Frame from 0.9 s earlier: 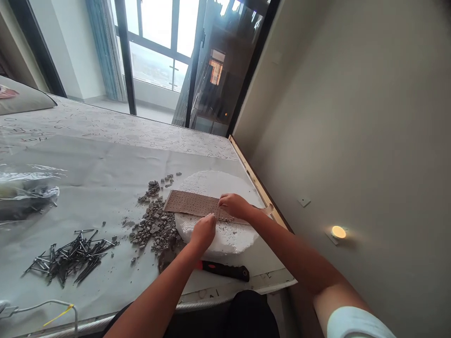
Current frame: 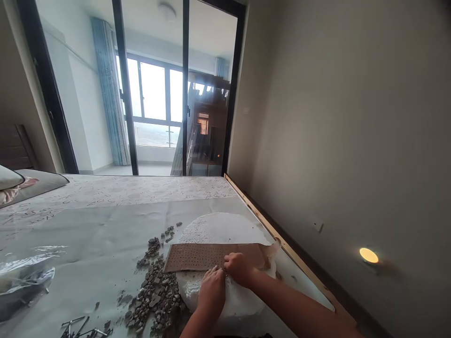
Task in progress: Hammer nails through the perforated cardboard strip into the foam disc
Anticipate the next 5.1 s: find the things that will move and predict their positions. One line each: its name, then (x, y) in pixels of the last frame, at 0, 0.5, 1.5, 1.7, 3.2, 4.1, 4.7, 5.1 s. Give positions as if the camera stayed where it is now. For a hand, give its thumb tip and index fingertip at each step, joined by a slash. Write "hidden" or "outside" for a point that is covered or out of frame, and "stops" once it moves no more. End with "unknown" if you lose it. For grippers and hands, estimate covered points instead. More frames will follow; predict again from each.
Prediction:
left hand: (221, 277)/(227, 279) (224, 279)/(229, 280) (228, 284)/(234, 282) stops

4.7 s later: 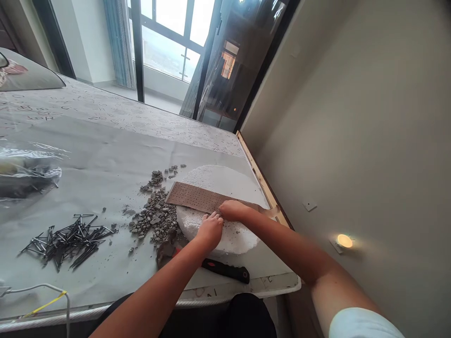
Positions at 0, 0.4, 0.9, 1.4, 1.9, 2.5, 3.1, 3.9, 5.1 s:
left hand: (219, 225)/(223, 226) (219, 224)/(223, 225) (218, 224)/(222, 226) (219, 214)/(220, 221) (223, 214)/(224, 217) (220, 220)/(223, 225) (221, 225)/(227, 225) (221, 228)/(228, 225) (224, 229)/(226, 230)
right hand: (224, 215)/(225, 217) (227, 211)/(223, 213) (231, 209)/(226, 211) (234, 204)/(231, 207) (228, 212)/(224, 213) (232, 216)/(230, 220) (230, 217)/(229, 220) (226, 218)/(228, 218) (225, 221)/(225, 220)

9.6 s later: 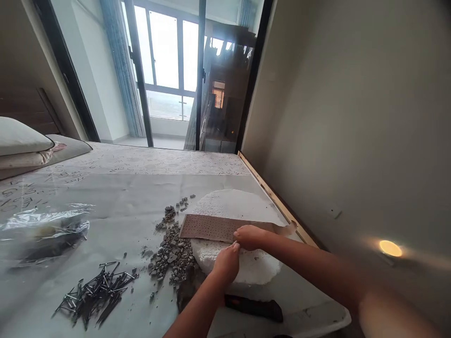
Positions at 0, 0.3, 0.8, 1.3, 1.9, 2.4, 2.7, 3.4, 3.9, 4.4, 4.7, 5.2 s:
left hand: (234, 255)/(242, 250) (234, 254)/(241, 249) (234, 253)/(240, 249) (233, 252)/(240, 247) (232, 252)/(240, 247) (234, 250)/(241, 246) (234, 251)/(241, 247) (235, 251)/(241, 246) (235, 251)/(240, 247) (235, 252)/(241, 248) (238, 239)/(240, 243) (236, 240)/(239, 241)
right hand: (243, 245)/(241, 243) (245, 245)/(242, 244) (242, 242)/(241, 244) (244, 243)/(243, 244) (242, 243)/(240, 242) (243, 241)/(241, 241) (242, 242)/(241, 241) (243, 241)/(238, 237) (245, 239)/(243, 240) (248, 233)/(243, 236) stops

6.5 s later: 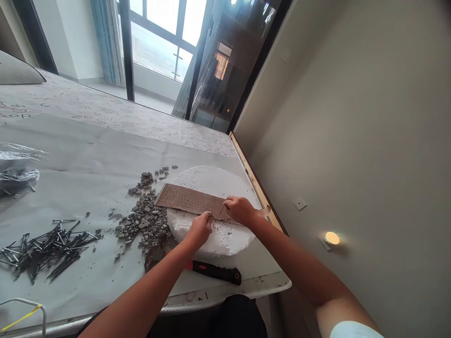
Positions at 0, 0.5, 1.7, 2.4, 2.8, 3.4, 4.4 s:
right hand: (227, 208)/(227, 211) (220, 213)/(222, 217) (231, 219)/(230, 223) (230, 209)/(229, 213) (217, 218)/(218, 223) (230, 214)/(231, 219) (233, 220)/(232, 224)

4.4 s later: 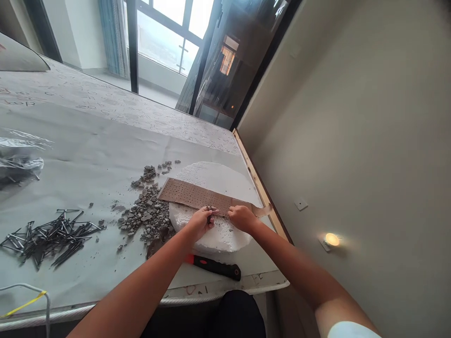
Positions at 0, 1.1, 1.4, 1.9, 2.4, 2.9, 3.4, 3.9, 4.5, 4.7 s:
right hand: (235, 216)/(234, 221) (236, 215)/(233, 217) (234, 215)/(232, 216) (234, 215)/(230, 215) (233, 214)/(230, 213) (232, 214)/(233, 215) (233, 213)/(232, 214) (237, 211)/(233, 212) (220, 216)/(217, 213) (231, 205)/(228, 205)

